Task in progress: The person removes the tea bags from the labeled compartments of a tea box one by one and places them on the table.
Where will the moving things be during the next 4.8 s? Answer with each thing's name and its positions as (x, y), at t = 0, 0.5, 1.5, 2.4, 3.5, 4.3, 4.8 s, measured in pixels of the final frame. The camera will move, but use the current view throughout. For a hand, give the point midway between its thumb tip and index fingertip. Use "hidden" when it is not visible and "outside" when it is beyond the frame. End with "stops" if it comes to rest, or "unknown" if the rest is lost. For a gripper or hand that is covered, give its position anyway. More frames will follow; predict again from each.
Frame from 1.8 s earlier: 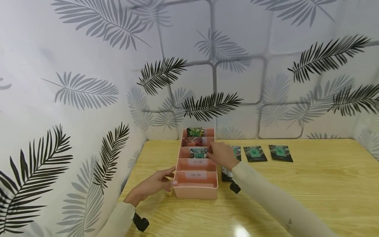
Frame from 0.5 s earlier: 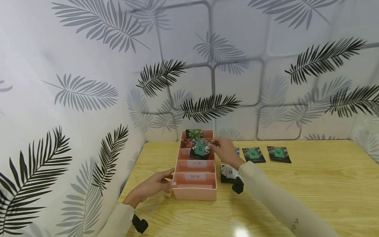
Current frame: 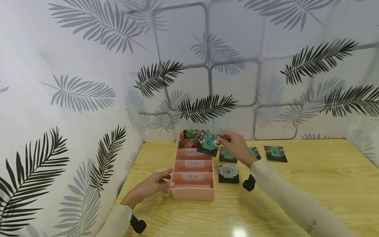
teal and black tea bag: (208, 144) (225, 149) (250, 163) (257, 173) (254, 171) stops
right hand: (217, 137) (231, 142) (253, 154) (258, 161) (252, 154) (220, 145) (202, 142)

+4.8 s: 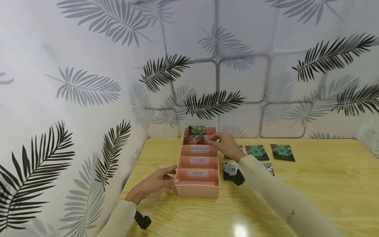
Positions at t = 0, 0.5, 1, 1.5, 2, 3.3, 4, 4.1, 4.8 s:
red and black tea bag: (194, 140) (193, 140) (192, 140) (192, 140) (192, 140) (233, 139) (263, 153) (267, 155) (291, 167)
right hand: (208, 139) (202, 138) (201, 138) (201, 140) (199, 138) (238, 130) (265, 142) (269, 144) (291, 154)

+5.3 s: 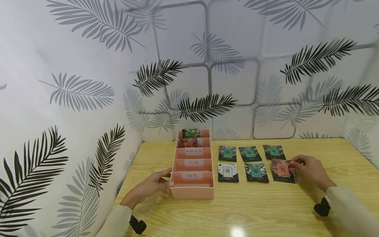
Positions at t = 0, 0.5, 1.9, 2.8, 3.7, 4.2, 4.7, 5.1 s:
red and black tea bag: (189, 143) (189, 143) (189, 143) (189, 143) (188, 142) (193, 137) (203, 136) (215, 142)
right hand: (282, 159) (281, 158) (228, 137) (198, 137) (193, 140) (200, 131) (210, 129) (221, 134)

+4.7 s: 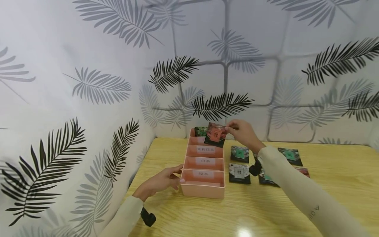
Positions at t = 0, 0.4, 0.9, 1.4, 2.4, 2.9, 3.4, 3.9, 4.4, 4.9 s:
red and black tea bag: (216, 135) (228, 142) (241, 156) (243, 174) (243, 196) (244, 198) stops
right hand: (223, 128) (235, 134) (247, 146) (249, 162) (247, 180) (247, 182) (248, 177) (245, 160) (233, 146) (220, 135)

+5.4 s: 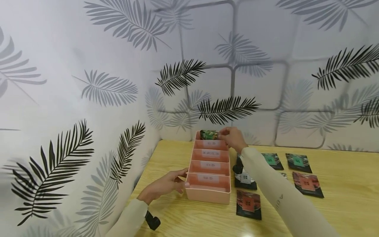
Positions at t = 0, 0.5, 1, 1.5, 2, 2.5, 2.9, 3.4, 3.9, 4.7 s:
light green and black tea bag: (210, 135) (209, 134) (209, 134) (209, 134) (212, 131) (219, 130) (224, 135) (234, 143) (249, 154) (270, 176)
right hand: (217, 133) (215, 132) (213, 134) (214, 133) (219, 125) (225, 124) (231, 128) (241, 135) (255, 143) (274, 164)

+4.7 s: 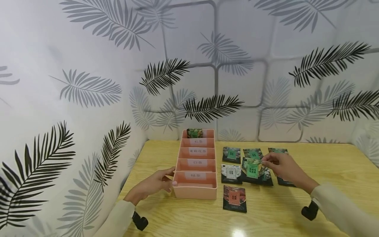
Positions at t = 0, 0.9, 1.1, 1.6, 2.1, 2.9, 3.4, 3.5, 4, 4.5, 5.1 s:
light green and black tea bag: (252, 170) (266, 198) (266, 199) (266, 199) (260, 201) stops
right hand: (257, 159) (267, 181) (266, 183) (266, 183) (268, 172) (246, 152) (227, 143) (223, 141) (209, 134) (201, 128) (199, 131)

